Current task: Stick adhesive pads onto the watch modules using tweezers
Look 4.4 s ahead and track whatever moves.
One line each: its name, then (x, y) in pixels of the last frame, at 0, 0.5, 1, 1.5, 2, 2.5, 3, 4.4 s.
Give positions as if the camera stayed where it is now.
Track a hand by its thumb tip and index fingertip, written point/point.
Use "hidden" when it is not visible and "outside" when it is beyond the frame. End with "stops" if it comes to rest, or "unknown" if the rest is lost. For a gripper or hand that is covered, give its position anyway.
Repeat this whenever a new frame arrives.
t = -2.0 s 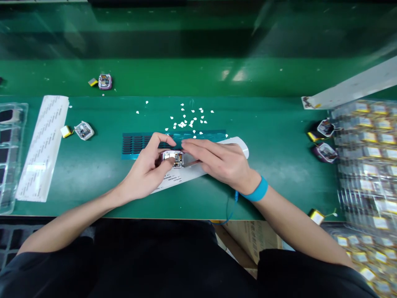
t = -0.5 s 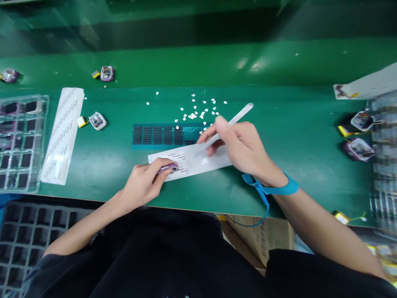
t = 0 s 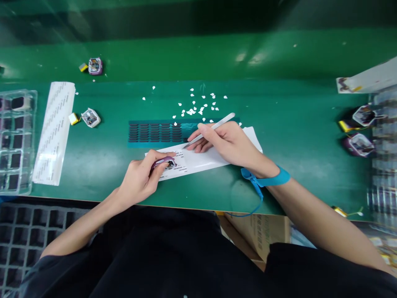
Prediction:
purple watch module with yellow battery: (165, 162) (166, 159) (187, 159) (186, 158) (181, 150) (185, 148) (187, 147) (174, 122)
metal tweezers: (210, 131) (226, 120) (238, 131) (236, 132) (268, 119) (219, 134) (238, 131) (219, 174)
left hand: (165, 162)/(170, 159) (168, 155)/(170, 150) (202, 170)/(198, 149) (201, 168)/(198, 149) (180, 150)/(184, 142) (176, 150)/(185, 145) (181, 151)/(188, 149) (174, 125)/(164, 130)
right hand: (197, 125)/(189, 145) (213, 114)/(198, 134) (215, 130)/(200, 161) (211, 132)/(200, 158) (231, 118)/(213, 135) (203, 139)/(194, 139) (213, 126)/(199, 125) (196, 149)/(183, 146)

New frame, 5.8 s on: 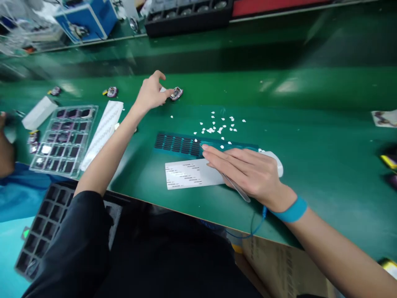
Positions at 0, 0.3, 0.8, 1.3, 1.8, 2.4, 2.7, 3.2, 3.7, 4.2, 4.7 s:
purple watch module with yellow battery: (176, 94) (141, 89) stops
white watch module with yellow battery: hidden (128, 126) (136, 125) (207, 143) (207, 148) (200, 149) (200, 150) (202, 156) stops
metal tweezers: (233, 184) (231, 184) (231, 181) (231, 171) (222, 173) (223, 175) (227, 170) (227, 174) (228, 178) (229, 172) (223, 171)
left hand: (169, 94)/(167, 82) (133, 130)/(127, 120) (138, 130)/(134, 121) (205, 149)/(214, 143) (213, 150)/(212, 142) (204, 153)/(207, 146) (200, 153)/(207, 147) (204, 159)/(214, 155) (203, 159)/(215, 156) (205, 156)/(206, 148) (205, 160)/(202, 153)
right hand: (213, 160)/(199, 156) (213, 159)/(204, 155) (209, 158)/(203, 150) (219, 153)/(213, 144) (221, 152)/(217, 158) (221, 154)/(209, 150) (221, 151)/(210, 150) (217, 153)/(210, 148) (218, 157)/(209, 151) (225, 151)/(213, 148) (225, 150)/(211, 150)

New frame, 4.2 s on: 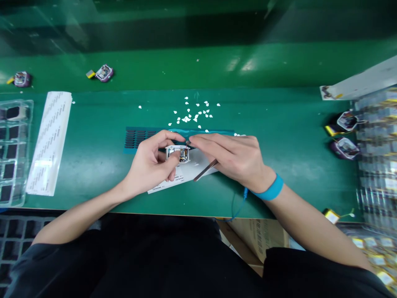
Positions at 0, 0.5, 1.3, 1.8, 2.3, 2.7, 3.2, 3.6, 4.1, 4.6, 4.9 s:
white watch module with yellow battery: (178, 154) (178, 155) (176, 161) (173, 145) (166, 169) (161, 185) (169, 161) (186, 154) (186, 155) (172, 151) (177, 160)
metal tweezers: (210, 166) (204, 167) (210, 159) (244, 131) (202, 144) (200, 147) (226, 126) (224, 132) (225, 132) (223, 134) (212, 138)
left hand: (183, 153)/(184, 144) (183, 157)/(180, 150) (183, 160)/(181, 160) (180, 145)/(176, 143) unknown
right hand: (203, 144)/(190, 143) (203, 144)/(189, 145) (183, 155)/(186, 160) (233, 108)/(203, 138) (184, 149)/(190, 164) (182, 152)/(184, 167) (207, 128)/(200, 140) (201, 135)/(194, 148) (200, 136)/(195, 154) (200, 139)/(199, 151) (192, 142)/(198, 158)

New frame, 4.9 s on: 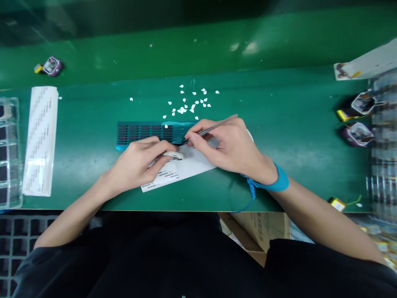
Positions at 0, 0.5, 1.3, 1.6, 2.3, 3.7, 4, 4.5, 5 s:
white watch module with yellow battery: (173, 156) (182, 161) (182, 155) (160, 127) (157, 130) (119, 103) (119, 101) (147, 59) (147, 59)
metal tweezers: (210, 130) (205, 156) (219, 149) (230, 146) (206, 193) (210, 183) (205, 163) (200, 137) (198, 136)
left hand: (169, 155)/(177, 153) (177, 158)/(177, 158) (174, 154)/(181, 152) (152, 136)/(162, 136) (160, 131)/(145, 138) (109, 107)/(104, 98) (106, 109)/(118, 108) (126, 116)/(141, 109) (158, 193)/(158, 176)
right hand: (188, 135)/(195, 152) (188, 147)/(181, 147) (198, 138)/(184, 138) (203, 130)/(187, 114) (183, 171)/(168, 167) (181, 159)/(168, 154) (183, 158)/(170, 151) (187, 134)/(177, 126) (188, 136)/(179, 129)

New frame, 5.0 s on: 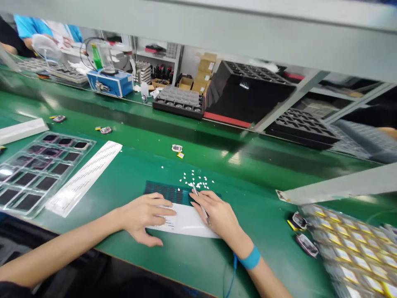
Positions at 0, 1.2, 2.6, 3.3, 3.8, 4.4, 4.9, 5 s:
metal tweezers: (201, 204) (184, 188) (206, 156) (212, 178) (216, 195) (223, 179) (217, 182) (216, 184)
blue film strip of black adhesive pads: (183, 196) (183, 196) (183, 196) (183, 196) (188, 194) (188, 189) (182, 189) (183, 190)
bunch of small white paper scraps: (195, 181) (195, 181) (198, 156) stops
left hand: (163, 243)/(166, 226) (170, 217)/(175, 206) (168, 212)/(176, 202) (165, 210)/(174, 201) (162, 218)/(174, 199) (163, 209)/(170, 197) (159, 199)/(168, 194) (158, 197)/(169, 193)
right hand: (195, 202)/(189, 195) (180, 203)/(168, 184) (186, 165)/(183, 146) (227, 157)/(223, 152) (224, 194)/(208, 177) (207, 196)/(209, 171) (200, 194)/(201, 179) (200, 195)/(201, 180)

